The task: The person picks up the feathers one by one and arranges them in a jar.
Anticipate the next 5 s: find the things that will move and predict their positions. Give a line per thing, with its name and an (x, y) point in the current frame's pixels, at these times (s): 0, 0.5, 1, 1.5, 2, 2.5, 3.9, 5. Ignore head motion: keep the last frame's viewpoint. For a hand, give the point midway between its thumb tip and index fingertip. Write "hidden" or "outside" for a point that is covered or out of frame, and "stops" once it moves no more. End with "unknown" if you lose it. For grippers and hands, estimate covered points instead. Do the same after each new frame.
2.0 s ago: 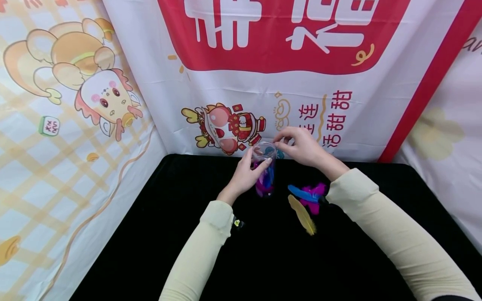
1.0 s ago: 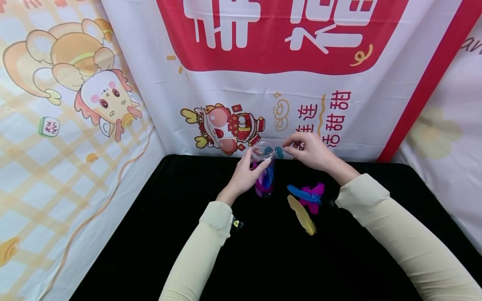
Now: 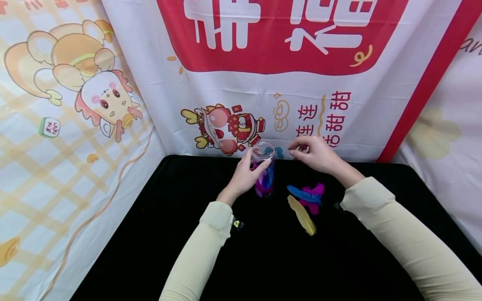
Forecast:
right hand: (285, 151) (288, 154) (294, 157) (301, 166) (306, 173) (309, 182) (312, 201) (315, 203)

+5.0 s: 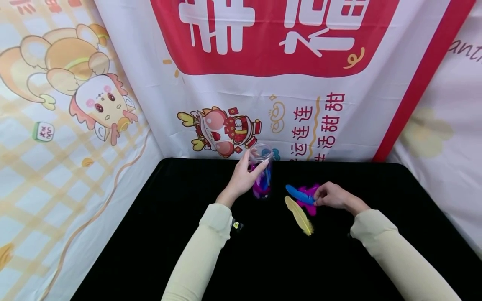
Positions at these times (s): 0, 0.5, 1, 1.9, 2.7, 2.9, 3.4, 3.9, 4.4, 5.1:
blue feather: (300, 196) (300, 195) (300, 196) (300, 194) (297, 184) (296, 180) (289, 169) (284, 164) (277, 160) (275, 150)
right hand: (311, 203) (311, 203) (312, 204) (311, 196) (309, 179) (308, 175) (300, 166) (293, 158) (288, 150) (279, 137)

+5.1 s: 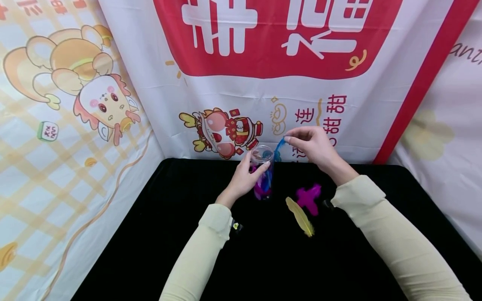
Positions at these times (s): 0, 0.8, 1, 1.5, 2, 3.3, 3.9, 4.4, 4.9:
blue feather: (277, 151) (270, 143) (269, 141) (268, 144) (267, 148) (266, 158) (264, 166) (264, 169) (264, 173)
right hand: (281, 138) (275, 124) (276, 121) (273, 124) (269, 131) (261, 141) (258, 147) stops

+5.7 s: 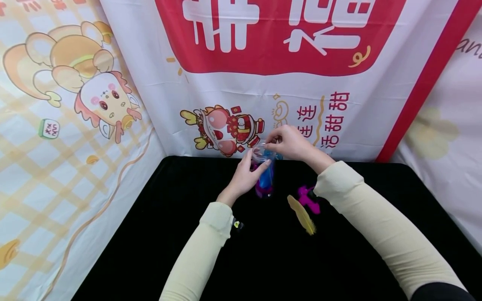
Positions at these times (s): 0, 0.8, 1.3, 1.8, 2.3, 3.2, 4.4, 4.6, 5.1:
right hand: (261, 146) (269, 149) (276, 150) (281, 153) (287, 155) (299, 163) (313, 175) (314, 177) (317, 182)

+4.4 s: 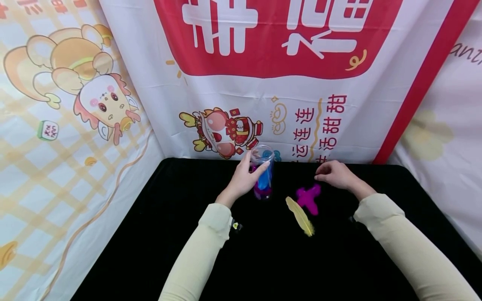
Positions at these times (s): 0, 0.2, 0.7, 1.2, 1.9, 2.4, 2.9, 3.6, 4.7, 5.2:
magenta feather: (310, 195) (310, 195) (310, 195) (310, 194) (310, 196) (310, 196) (310, 196) (310, 196) (312, 189) (313, 184)
right hand: (311, 176) (312, 179) (315, 183) (317, 185) (317, 186) (317, 186) (315, 188) (317, 186) (321, 177) (323, 171)

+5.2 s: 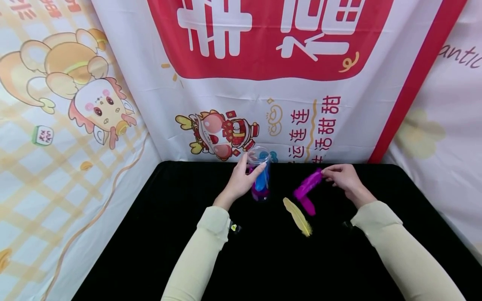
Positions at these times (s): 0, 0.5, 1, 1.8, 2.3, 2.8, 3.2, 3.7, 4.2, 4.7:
magenta feather: (309, 184) (308, 178) (306, 175) (302, 166) (299, 161) (295, 156) (291, 153) (282, 146) (274, 142) (270, 141)
right hand: (319, 172) (316, 165) (315, 161) (312, 152) (307, 147) (303, 140) (299, 137) (292, 130) (284, 126) (279, 128)

